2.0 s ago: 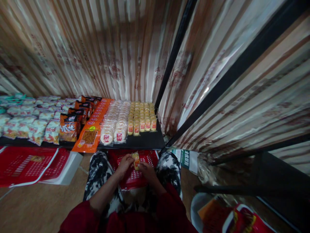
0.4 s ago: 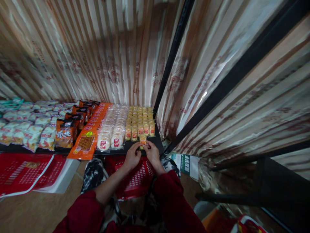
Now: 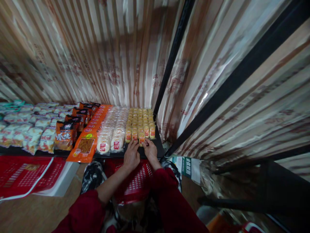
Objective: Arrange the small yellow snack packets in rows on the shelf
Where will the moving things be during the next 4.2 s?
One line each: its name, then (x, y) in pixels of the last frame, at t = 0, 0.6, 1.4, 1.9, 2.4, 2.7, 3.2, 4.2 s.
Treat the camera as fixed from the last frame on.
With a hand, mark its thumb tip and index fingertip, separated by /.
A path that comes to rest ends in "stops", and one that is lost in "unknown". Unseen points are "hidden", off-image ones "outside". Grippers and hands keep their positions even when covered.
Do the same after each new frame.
small yellow snack packet: (141, 138) (141, 135) (141, 133) (141, 131) hidden hidden hidden hidden
left hand: (136, 153)/(141, 145) (135, 152)/(140, 140) (140, 142)/(144, 134) stops
right hand: (143, 142)/(143, 140) (142, 140)/(143, 136) (144, 141)/(143, 136) (145, 139)/(144, 135) (148, 125)/(148, 121) (144, 121)/(146, 116) (133, 117)/(136, 111) unknown

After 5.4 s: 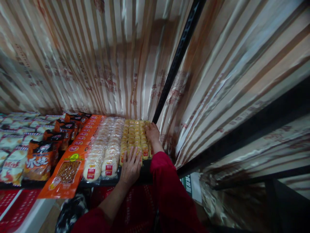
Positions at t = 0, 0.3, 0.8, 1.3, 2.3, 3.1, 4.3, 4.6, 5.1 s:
left hand: (141, 163)/(142, 152) (140, 163)/(142, 153) (139, 158)/(142, 148) (152, 133)/(152, 128) (151, 135)/(152, 128) (152, 139)/(151, 132) (139, 161)/(139, 150) (140, 161)/(139, 150) (149, 145)/(148, 137)
right hand: (148, 127)/(149, 123) (153, 130)/(154, 128) (152, 144)/(157, 138) (144, 150)/(154, 142) (144, 151)/(155, 143) (153, 151)/(156, 145) (153, 146)/(153, 141) (153, 146)/(153, 142) (155, 147)/(155, 142)

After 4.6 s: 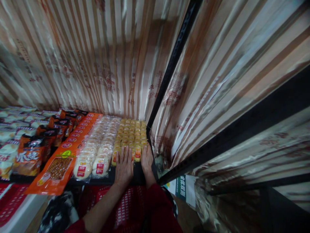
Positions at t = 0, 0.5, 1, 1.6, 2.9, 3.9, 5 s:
left hand: (132, 161)/(132, 150) (142, 145)/(142, 137) (139, 147)/(141, 142) (139, 148)/(141, 142) (136, 157)/(137, 146) (126, 180)/(131, 168) (131, 179)/(134, 166)
right hand: (147, 146)/(147, 142) (149, 148)/(149, 143) (147, 148)/(148, 143) (146, 148)/(148, 143) (148, 149)/(150, 143) (143, 158)/(148, 151) (140, 161)/(146, 152)

